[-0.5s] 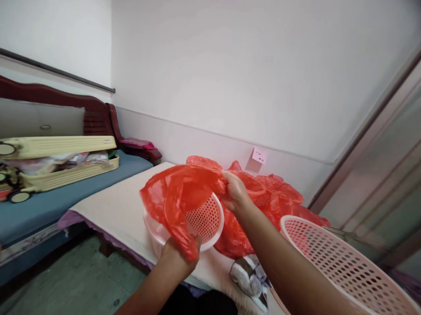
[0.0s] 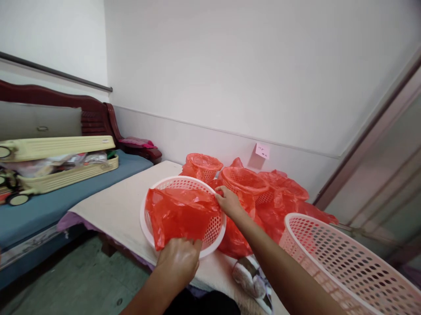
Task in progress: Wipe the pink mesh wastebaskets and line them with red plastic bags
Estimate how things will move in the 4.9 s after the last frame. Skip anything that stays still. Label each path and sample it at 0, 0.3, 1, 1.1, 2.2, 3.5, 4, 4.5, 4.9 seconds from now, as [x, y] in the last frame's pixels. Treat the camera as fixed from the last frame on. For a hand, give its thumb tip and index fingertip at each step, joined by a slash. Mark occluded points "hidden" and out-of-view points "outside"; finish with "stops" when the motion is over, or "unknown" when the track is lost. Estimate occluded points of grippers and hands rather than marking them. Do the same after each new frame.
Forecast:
pink mesh wastebasket: [184, 219] [180, 225] [190, 225] [189, 225] [192, 227] [193, 227] [190, 243] [188, 234] [195, 223]
red plastic bag: [181, 214] [178, 211] [188, 214] [186, 215] [194, 203] [188, 218] [175, 240] [175, 235] [195, 225]
left hand: [192, 257]/[195, 252] [193, 257]/[196, 255] [195, 270]/[198, 267] [195, 268]/[197, 265] [176, 222]/[177, 201] [204, 216]/[200, 219] [196, 228]/[197, 220] [191, 222]/[187, 223] [184, 259]/[184, 247]
right hand: [217, 195]/[214, 191] [195, 212]/[192, 200] [189, 215]/[181, 209] [190, 215]/[185, 213] [210, 231]/[209, 233] [207, 246]/[209, 250] [213, 260]/[214, 264] [211, 247]/[208, 251] [220, 236]/[217, 239]

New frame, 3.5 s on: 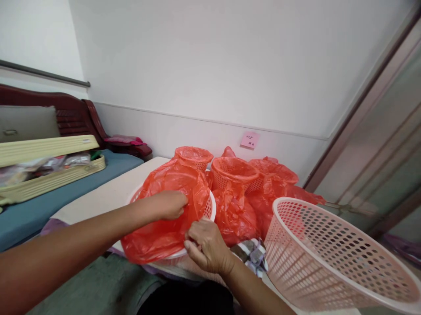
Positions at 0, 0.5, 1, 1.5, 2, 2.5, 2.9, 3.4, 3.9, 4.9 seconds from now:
pink mesh wastebasket: [172, 223] [168, 241] [167, 232] [175, 219] [164, 220] [161, 226] [159, 247] [161, 242] [161, 244] [153, 239]
red plastic bag: [168, 214] [156, 238] [154, 233] [174, 221] [167, 218] [165, 222] [166, 242] [168, 239] [167, 244] [159, 250]
left hand: [187, 210]/[183, 213] [183, 223]/[185, 215] [176, 217]/[171, 218] [160, 258]/[163, 245] [143, 259]/[148, 251] [146, 269]/[146, 269] [149, 297]/[161, 299] [171, 311]/[167, 296] [150, 182]/[156, 168] [158, 213]/[153, 213]
right hand: [187, 242]/[189, 245] [192, 256]/[194, 259] [191, 242]/[188, 246] [202, 229]/[199, 233] [212, 218]/[208, 220] [207, 214]/[212, 217] [202, 207]/[205, 204] [201, 203]/[201, 202] [200, 202]/[197, 201] [190, 199]/[189, 197]

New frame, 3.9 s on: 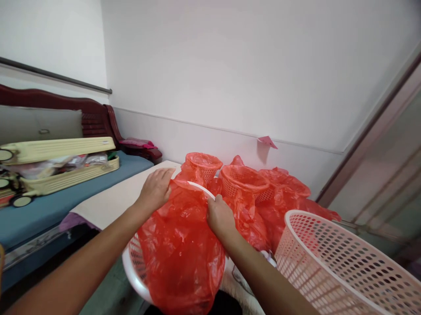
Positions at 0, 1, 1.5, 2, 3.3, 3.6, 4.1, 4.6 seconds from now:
pink mesh wastebasket: [176, 245] [167, 239] [167, 239] [167, 240] [168, 241] [169, 241] [169, 241] [184, 247]
red plastic bag: [182, 245] [173, 251] [172, 250] [172, 252] [174, 249] [173, 247] [172, 245] [188, 249]
left hand: [169, 184]/[174, 171] [173, 214]/[169, 214] [178, 215]/[169, 221] [163, 229]/[163, 229] [179, 205]/[179, 210] [169, 192]/[175, 191] [160, 188]/[159, 191] [177, 185]/[175, 190]
right hand: [213, 207]/[210, 206] [203, 203]/[202, 202] [201, 202]/[201, 202] [206, 204]/[202, 203] [208, 202]/[203, 202] [208, 203]/[204, 202] [208, 203]/[203, 201] [209, 192]/[207, 192]

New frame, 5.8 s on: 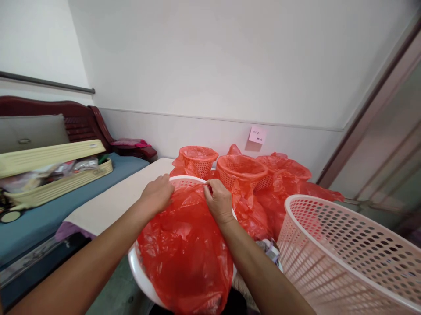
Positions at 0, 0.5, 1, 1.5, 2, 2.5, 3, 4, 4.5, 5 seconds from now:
left hand: [170, 197]/[170, 196] [172, 190]/[171, 191] [175, 185]/[175, 189] [168, 174]/[169, 180] [177, 190]/[179, 186] [176, 186]/[172, 189] [170, 180]/[170, 182] [167, 176]/[166, 180] [166, 175]/[164, 181] [163, 175]/[158, 182]
right hand: [207, 185]/[205, 188] [191, 204]/[194, 202] [193, 235]/[197, 233] [197, 195]/[195, 200] [202, 189]/[198, 189] [199, 186]/[197, 192] [202, 187]/[200, 191] [206, 183]/[204, 185] stops

